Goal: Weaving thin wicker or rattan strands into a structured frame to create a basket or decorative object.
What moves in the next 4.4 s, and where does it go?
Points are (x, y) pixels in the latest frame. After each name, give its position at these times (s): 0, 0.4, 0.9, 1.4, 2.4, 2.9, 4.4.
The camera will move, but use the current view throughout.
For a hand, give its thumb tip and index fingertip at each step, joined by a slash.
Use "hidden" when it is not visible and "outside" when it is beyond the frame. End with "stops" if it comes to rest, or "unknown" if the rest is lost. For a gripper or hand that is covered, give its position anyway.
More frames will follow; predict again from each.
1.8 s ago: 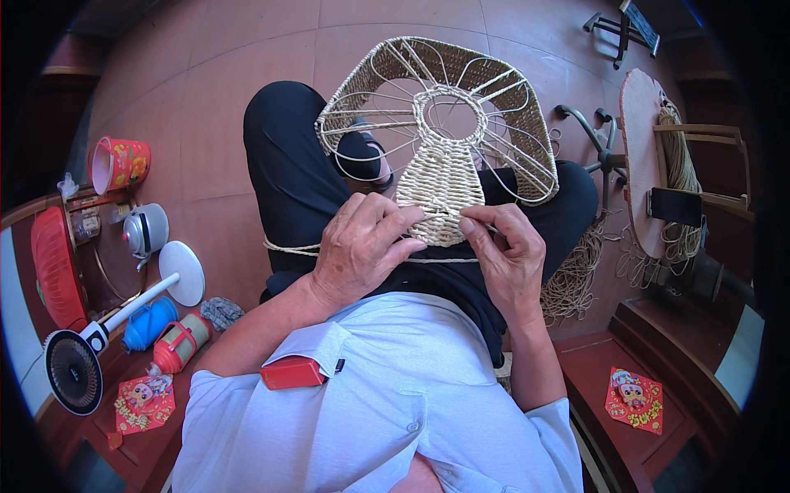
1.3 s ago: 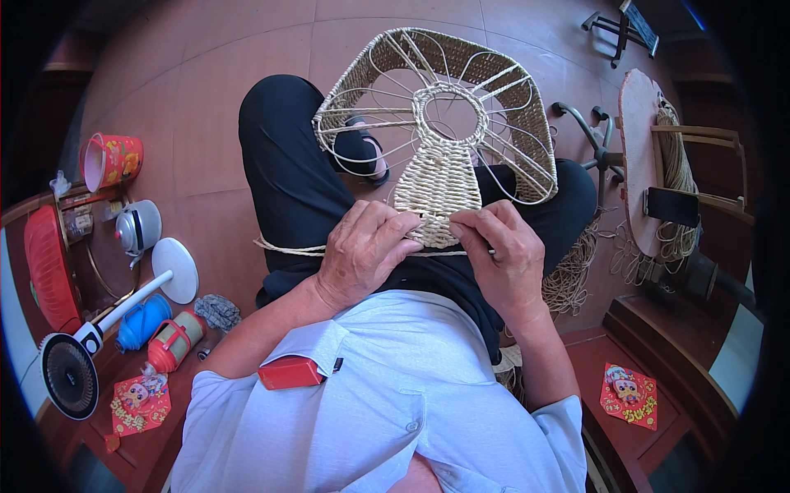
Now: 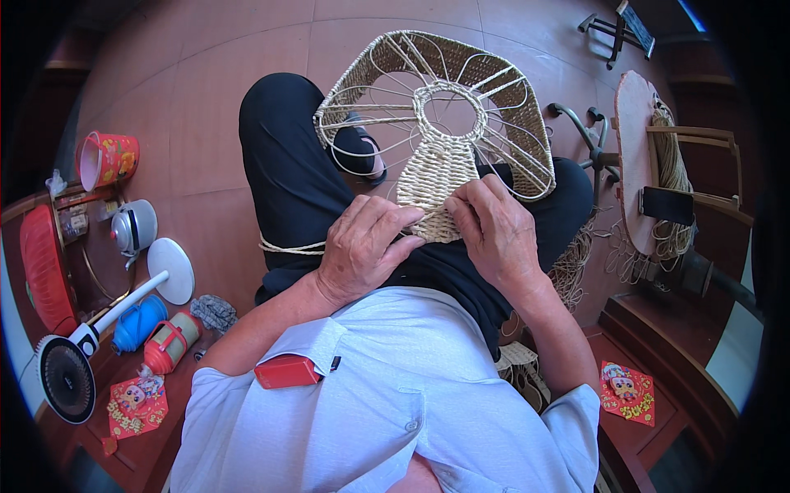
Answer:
left hand: (414, 239)/(418, 212) (418, 243)/(425, 209) (423, 232)/(417, 208) (411, 211)/(426, 190) (401, 205)/(415, 200) (403, 215)/(418, 209) (384, 206)/(390, 175)
right hand: (455, 202)/(463, 199) (453, 202)/(464, 201) (446, 211)/(458, 209) (437, 217)/(447, 213) (442, 227)/(428, 214) (439, 231)/(422, 212) (430, 212)/(434, 207)

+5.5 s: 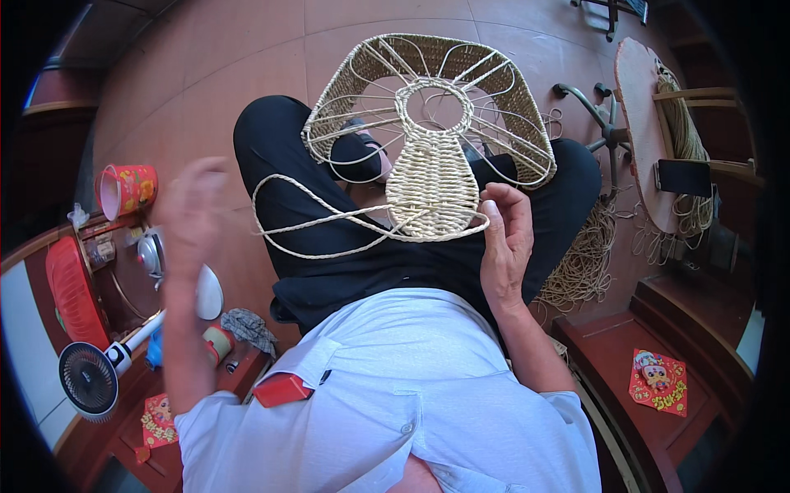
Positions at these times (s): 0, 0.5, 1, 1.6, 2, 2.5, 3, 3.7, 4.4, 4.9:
long wicker strand: (309, 223) (344, 253) (237, 227) (337, 205) (350, 208) (291, 220) stops
left hand: (201, 194)/(206, 178) (339, 201)/(336, 196) (79, 254)/(75, 265) (316, 200)/(323, 215) (330, 208)/(329, 191) (393, 185)/(397, 210) (392, 187)/(389, 212) stops
right hand: (489, 204)/(489, 189) (476, 202)/(462, 198) (466, 200)/(451, 191) (470, 204)/(452, 196) (485, 195)/(455, 189) (468, 193)/(463, 224) (470, 178)/(452, 198) (465, 180)/(454, 204) (443, 182)/(432, 178) (437, 212)/(432, 207)

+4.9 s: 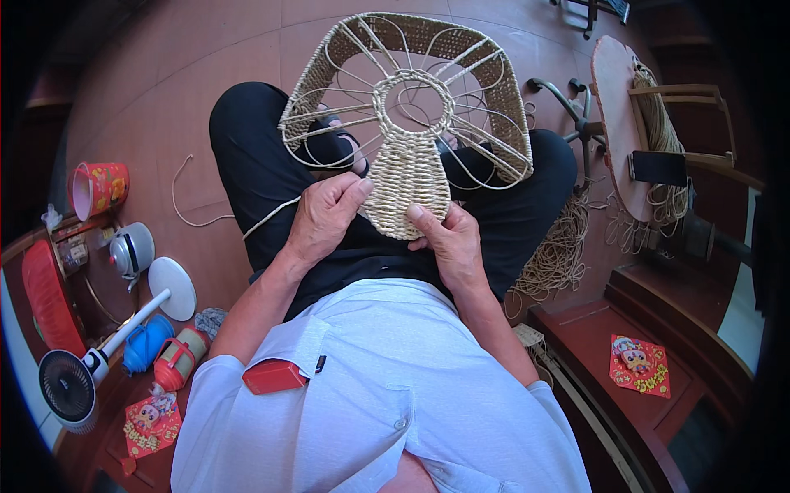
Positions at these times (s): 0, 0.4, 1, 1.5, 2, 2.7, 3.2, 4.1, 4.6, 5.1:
wire-framed wicker basket: (410, 137) (410, 134) (410, 134) (409, 132) (410, 132) (415, 133) (441, 125) (433, 135) (424, 141) (419, 138)
long wicker strand: (269, 216) (268, 216) (269, 216) (269, 216) (267, 219) (219, 191) (258, 220) stops
left hand: (369, 183)/(359, 208) (368, 181)/(361, 206) (369, 179)/(358, 206) (371, 178)/(362, 204) (367, 176)/(363, 202) (145, 195)/(149, 196) (316, 253)/(318, 258) (302, 242)/(300, 239) (285, 259)/(284, 256) (281, 247)/(282, 244)
right hand: (414, 206)/(408, 201) (433, 214)/(419, 206) (444, 208)/(431, 227) (438, 212)/(423, 228) (421, 196)/(413, 188) (407, 192)/(407, 172) (443, 189)/(433, 182) (497, 211)/(471, 204) (500, 214)/(477, 211) (479, 204)/(458, 200)

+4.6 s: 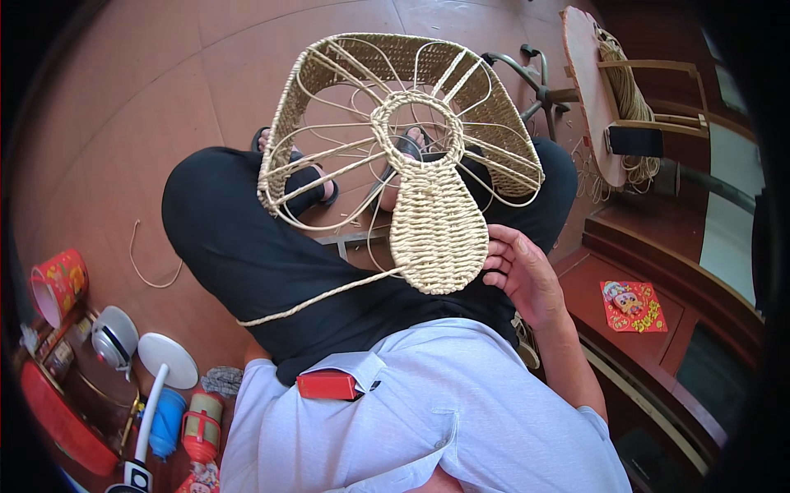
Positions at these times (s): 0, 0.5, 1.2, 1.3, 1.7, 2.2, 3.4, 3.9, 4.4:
long wicker strand: (278, 316) (278, 316) (278, 316) (278, 316) (251, 291) (251, 289) (237, 237) (281, 257) (342, 327)
orange-handled scissors: hidden hidden (264, 402) (313, 382) (365, 316) (372, 305) (196, 343) hidden hidden
left hand: (273, 297)/(270, 293) (266, 288)/(265, 284) (295, 379)/(286, 372) (343, 377)/(330, 361) (375, 347)/(353, 334) (380, 326)/(352, 315) (227, 324)/(233, 321) (249, 298)/(259, 299) (300, 348)/(286, 302)
right hand: (519, 236)/(487, 228) (499, 231)/(468, 222) (433, 259)/(426, 234) (396, 268)/(387, 241) (359, 252)/(366, 235) (352, 256)/(357, 241) (502, 132)/(481, 134) (519, 235)/(503, 239) (444, 322)/(433, 319)

